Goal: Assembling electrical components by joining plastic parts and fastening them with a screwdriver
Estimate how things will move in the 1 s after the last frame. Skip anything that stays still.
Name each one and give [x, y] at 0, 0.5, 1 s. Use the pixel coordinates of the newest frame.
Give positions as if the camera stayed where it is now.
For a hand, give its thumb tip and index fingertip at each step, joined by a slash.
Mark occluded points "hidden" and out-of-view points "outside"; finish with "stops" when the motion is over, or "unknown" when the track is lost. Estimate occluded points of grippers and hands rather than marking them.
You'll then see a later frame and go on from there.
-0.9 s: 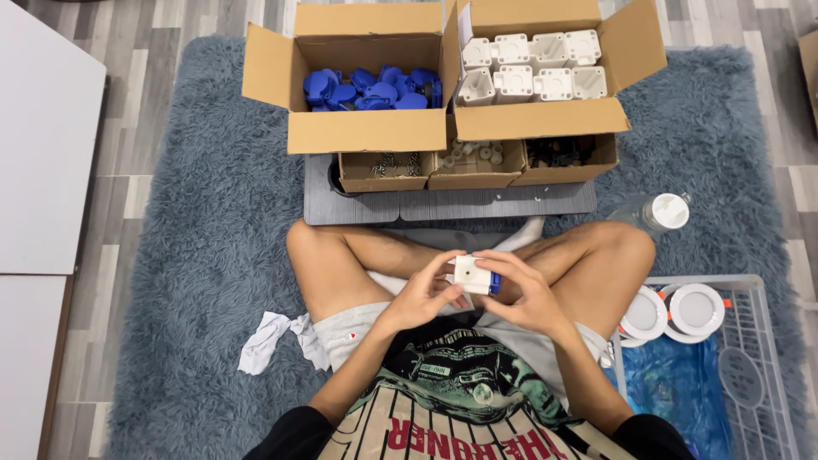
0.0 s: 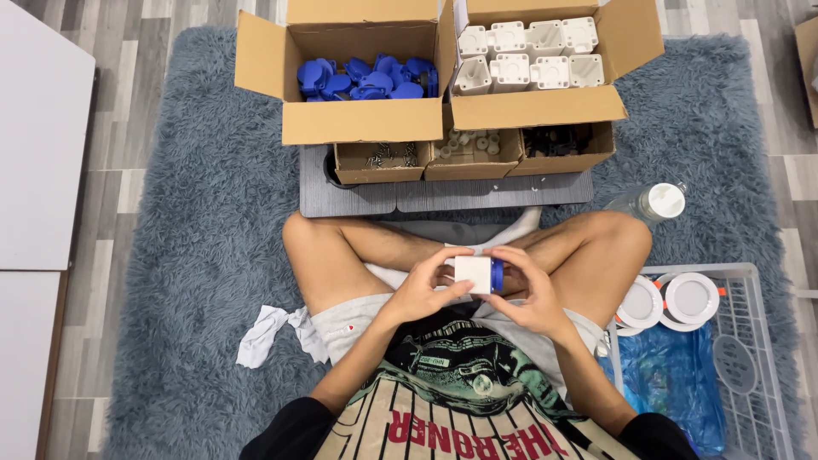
white electrical socket with blue cap: [478, 275] [526, 265] [550, 263]
left hand: [470, 286]/[471, 250] [488, 348]/[492, 313] [506, 459]/[558, 444]
right hand: [479, 299]/[490, 250] [534, 279]/[538, 238] [564, 279]/[565, 239]

